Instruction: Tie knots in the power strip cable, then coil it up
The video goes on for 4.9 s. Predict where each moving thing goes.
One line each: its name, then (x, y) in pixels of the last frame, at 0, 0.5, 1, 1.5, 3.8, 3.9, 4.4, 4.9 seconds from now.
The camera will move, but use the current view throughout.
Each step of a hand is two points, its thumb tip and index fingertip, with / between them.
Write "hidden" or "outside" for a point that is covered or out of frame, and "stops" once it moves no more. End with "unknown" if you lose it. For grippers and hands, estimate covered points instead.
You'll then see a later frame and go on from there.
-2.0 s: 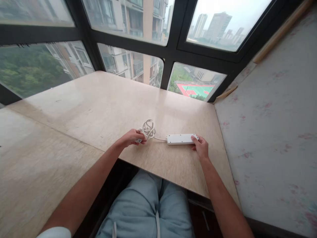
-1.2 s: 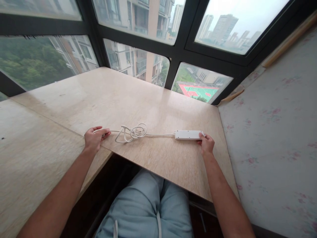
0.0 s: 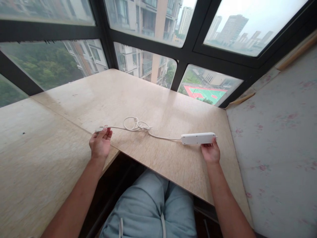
white power strip with cable: (198, 139) (200, 135) (181, 126) (148, 135) (143, 120) (143, 121) (135, 122) (135, 122)
left hand: (108, 129)/(103, 129) (102, 125)/(101, 128) (118, 123)/(117, 126) (131, 131)/(132, 129) unknown
right hand: (215, 137)/(211, 137) (217, 130)/(212, 132) (191, 109)/(183, 113) (131, 130)/(129, 127) (152, 121)/(151, 122) (150, 126)/(150, 124) (158, 134)/(157, 131) (224, 163)/(220, 161)

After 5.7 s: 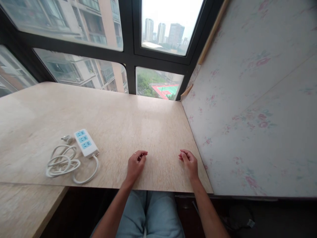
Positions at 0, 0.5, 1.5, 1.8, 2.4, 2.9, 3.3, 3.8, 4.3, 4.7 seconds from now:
white power strip with cable: (86, 143) (86, 143) (86, 143) (86, 143) (86, 143) (86, 143) (86, 143) (84, 143) (95, 139) (120, 134)
left hand: (144, 156)/(147, 154) (143, 155)/(147, 154) (143, 157)/(147, 155) (143, 157)/(147, 155) (143, 158)/(147, 156) (142, 159)/(147, 157) (99, 156)/(104, 152) (95, 153)/(89, 149) (105, 151)/(103, 147) (126, 149)/(124, 142)

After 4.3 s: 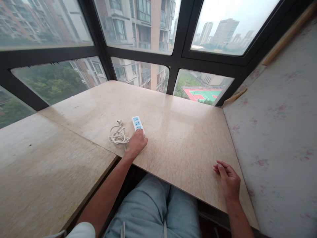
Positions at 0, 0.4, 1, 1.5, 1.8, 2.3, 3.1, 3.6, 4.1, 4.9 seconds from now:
white power strip with cable: (138, 126) (156, 126) (179, 126) (178, 128) (178, 128) (178, 128) (178, 126) (183, 124) (185, 124) (188, 123)
left hand: (145, 137)/(144, 133) (161, 140)/(159, 134) (180, 141)/(179, 132) (142, 128)/(145, 124) (116, 133)/(122, 125) (119, 132)/(123, 128) (106, 136)/(107, 137) (114, 138)/(115, 138) (150, 150)/(150, 154) (164, 144)/(164, 140)
right hand: (219, 164)/(217, 162) (219, 164)/(217, 162) (219, 163)/(217, 161) (218, 163)/(217, 161) (217, 164)/(216, 162) (202, 159)/(202, 157) (154, 138)/(156, 139) (164, 138)/(165, 140) (169, 143)/(168, 139) (189, 153)/(186, 149)

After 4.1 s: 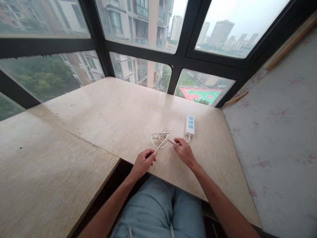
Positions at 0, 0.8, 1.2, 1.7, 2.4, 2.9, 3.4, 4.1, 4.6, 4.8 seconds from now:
left hand: (156, 153)/(156, 157) (170, 146)/(170, 142) (180, 149)/(179, 145) (183, 150)/(183, 147) (189, 156)/(186, 156) (193, 159)/(188, 159) (196, 163)/(194, 165) (193, 157)/(191, 160) stops
right hand: (174, 145)/(173, 141) (197, 156)/(193, 152) (207, 154)/(201, 152) (203, 138)/(197, 140) (192, 140)/(185, 134) (201, 163)/(195, 158) (194, 163)/(193, 165) (201, 169)/(198, 168) (203, 164)/(199, 162) (198, 158)/(197, 164)

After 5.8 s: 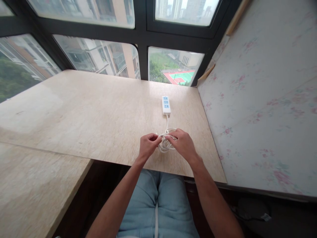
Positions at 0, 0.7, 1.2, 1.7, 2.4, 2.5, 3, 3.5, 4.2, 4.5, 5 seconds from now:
left hand: (162, 138)/(161, 141) (163, 140)/(161, 143) (162, 139)/(161, 141) (157, 137)/(156, 139) (164, 155)/(167, 137) (167, 158)/(172, 139) (157, 146)/(156, 136) (161, 146)/(162, 144) (166, 152)/(169, 151) (171, 153)/(174, 152) (163, 149)/(164, 149)
right hand: (166, 136)/(166, 137) (172, 151)/(169, 153) (182, 150)/(179, 149) (190, 148)/(189, 146) (182, 147)/(186, 148) (182, 146)/(186, 148) (178, 146)/(176, 148) (164, 149)/(168, 140) (181, 148)/(179, 147) (179, 149)/(177, 142) (188, 143)/(186, 137)

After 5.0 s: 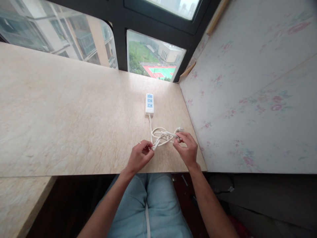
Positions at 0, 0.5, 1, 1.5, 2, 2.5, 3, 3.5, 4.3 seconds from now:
white power strip with cable: (150, 104) (151, 104) (151, 104) (150, 103) (150, 103) (149, 103) (147, 102) (142, 99) (140, 96)
left hand: (151, 150)/(153, 149) (168, 143)/(166, 144) (138, 148)/(138, 146) (168, 142)/(163, 140) (144, 144)/(147, 147) (111, 139)/(110, 142) (109, 136)/(111, 137) (130, 145)/(131, 137) (122, 138)/(129, 137)
right hand: (177, 140)/(174, 135) (173, 141)/(171, 135) (172, 137)/(169, 132) (169, 138)/(167, 133) (172, 136)/(170, 131) (170, 134)/(169, 130) (160, 146)/(159, 139) (150, 139)/(142, 130) (164, 139)/(150, 127)

